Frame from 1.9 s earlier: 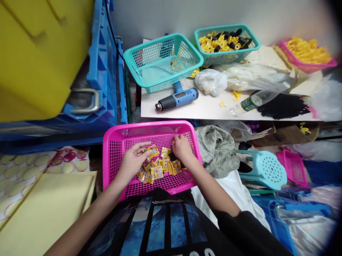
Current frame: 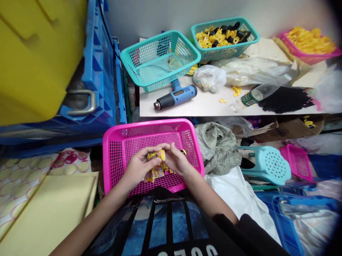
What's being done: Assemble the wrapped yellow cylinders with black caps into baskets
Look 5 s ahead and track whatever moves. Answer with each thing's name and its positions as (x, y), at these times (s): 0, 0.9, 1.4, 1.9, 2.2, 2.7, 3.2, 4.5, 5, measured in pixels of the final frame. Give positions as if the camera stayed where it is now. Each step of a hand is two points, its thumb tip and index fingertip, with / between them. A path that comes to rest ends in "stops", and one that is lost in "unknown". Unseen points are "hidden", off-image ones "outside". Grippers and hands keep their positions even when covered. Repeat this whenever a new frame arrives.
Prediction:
black cylinder with yellow cap: (158, 155) hidden hidden hidden hidden (126, 146) stops
black cylinder with yellow cap: hidden hidden (171, 146) (162, 151) (159, 150) (155, 156) (150, 157) (130, 156) (130, 156)
yellow printed wrapper sleeve: (153, 156) hidden hidden hidden hidden (125, 146) stops
yellow printed wrapper sleeve: hidden (156, 154) (152, 152) (151, 152) (150, 151) (149, 156) (148, 158) (129, 156) (129, 156)
left hand: (161, 158)/(158, 151) (159, 155)/(154, 149) (152, 152)/(151, 148) (147, 148)/(149, 146) (155, 154)/(152, 146) (160, 162)/(155, 152) (150, 153)/(151, 152) (154, 159)/(160, 161) (156, 163)/(162, 165)
right hand: (170, 143)/(157, 149) (167, 149)/(167, 154) (171, 150)/(169, 140) (164, 151)/(163, 146) (157, 155)/(159, 147) (161, 153)/(150, 151) (171, 139)/(164, 142) (173, 146)/(167, 155) (170, 150)/(172, 154)

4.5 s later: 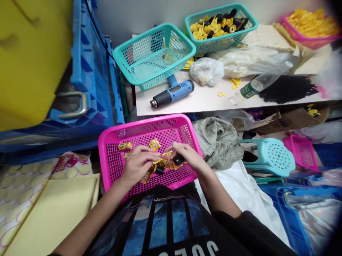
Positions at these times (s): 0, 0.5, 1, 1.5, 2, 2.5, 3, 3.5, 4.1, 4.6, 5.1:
black cylinder with yellow cap: (178, 159) (178, 154) (169, 149) (164, 151) (159, 153) (155, 157) (153, 159) (158, 158) (152, 159) (150, 159) (148, 160)
yellow printed wrapper sleeve: (166, 155) (164, 149) (152, 147) (152, 153) (149, 154) (149, 158) (149, 160) (152, 160) (147, 161) (146, 159) (143, 160)
left hand: (152, 158)/(159, 160) (155, 162)/(161, 163) (152, 147)/(149, 146) (153, 152)/(154, 150) (159, 158)/(158, 148) (160, 160)/(158, 152) (161, 160)/(159, 152) (149, 158)/(150, 153) (159, 164)/(157, 153) (160, 162)/(156, 150) (158, 165)/(154, 152)
right hand: (171, 145)/(166, 154) (168, 148)/(171, 152) (170, 147)/(170, 141) (166, 150)/(165, 145) (165, 147)/(157, 145) (163, 151)/(157, 151) (161, 154)/(156, 149) (160, 163)/(157, 150) (160, 157)/(147, 153) (158, 153)/(152, 153) (152, 161)/(148, 154)

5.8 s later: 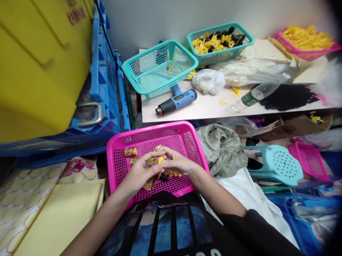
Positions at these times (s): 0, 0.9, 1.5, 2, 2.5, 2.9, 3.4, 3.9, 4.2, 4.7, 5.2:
black cylinder with yellow cap: (156, 161) (134, 163) stops
black cylinder with yellow cap: hidden (184, 162) (177, 159) (173, 154) (170, 155) (164, 161) (165, 164) (162, 169) (146, 159) (159, 147) (159, 147)
yellow printed wrapper sleeve: (152, 161) (134, 163) stops
yellow printed wrapper sleeve: hidden hidden (163, 161) (161, 164) (159, 159) (157, 162) (159, 165) (156, 169) (142, 160) (159, 147) (159, 147)
left hand: (163, 164)/(164, 154) (167, 169)/(167, 165) (166, 162)/(160, 153) (160, 161)/(157, 158) (159, 158)/(158, 156) (165, 165)/(162, 157) (168, 170)/(165, 162) (169, 176)/(168, 165) (150, 165)/(149, 155) (153, 180)/(153, 176) (167, 170)/(166, 171)
right hand: (162, 165)/(156, 155) (181, 164)/(178, 159) (164, 158)/(170, 161) (177, 155)/(174, 149) (174, 155)/(172, 151) (169, 166)/(167, 154) (172, 165)/(163, 159) (171, 170)/(156, 161) (169, 162)/(167, 154) (189, 172)/(189, 169) (186, 156)/(188, 153)

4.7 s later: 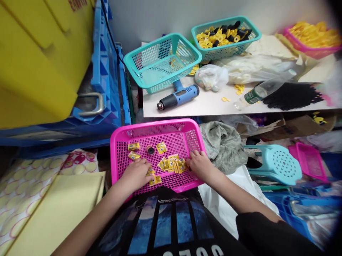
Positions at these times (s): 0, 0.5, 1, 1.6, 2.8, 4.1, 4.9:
black cylinder with yellow cap: (192, 154) (192, 151) (183, 159) (181, 143) (171, 151) (165, 153) (164, 160)
yellow printed wrapper sleeve: hidden hidden (166, 156) (161, 151) (161, 155) (157, 155) (159, 160)
left hand: (153, 173)/(153, 170) (167, 164)/(166, 166) (157, 161)/(162, 165) (159, 150)/(158, 145) (163, 151)/(164, 149) (167, 160)/(164, 150) (169, 167)/(167, 153)
right hand: (189, 168)/(189, 164) (187, 150)/(189, 148) (175, 150)/(170, 158) (181, 142)/(175, 136) (172, 153)/(171, 147) (171, 150)/(161, 145) (170, 156)/(159, 148)

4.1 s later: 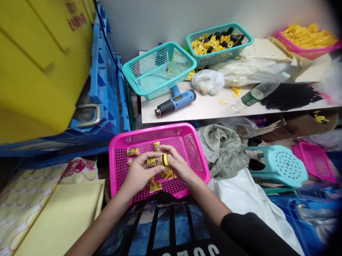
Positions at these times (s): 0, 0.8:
black cylinder with yellow cap: (161, 161) (159, 168)
left hand: (164, 166)/(161, 156) (165, 174)/(163, 160)

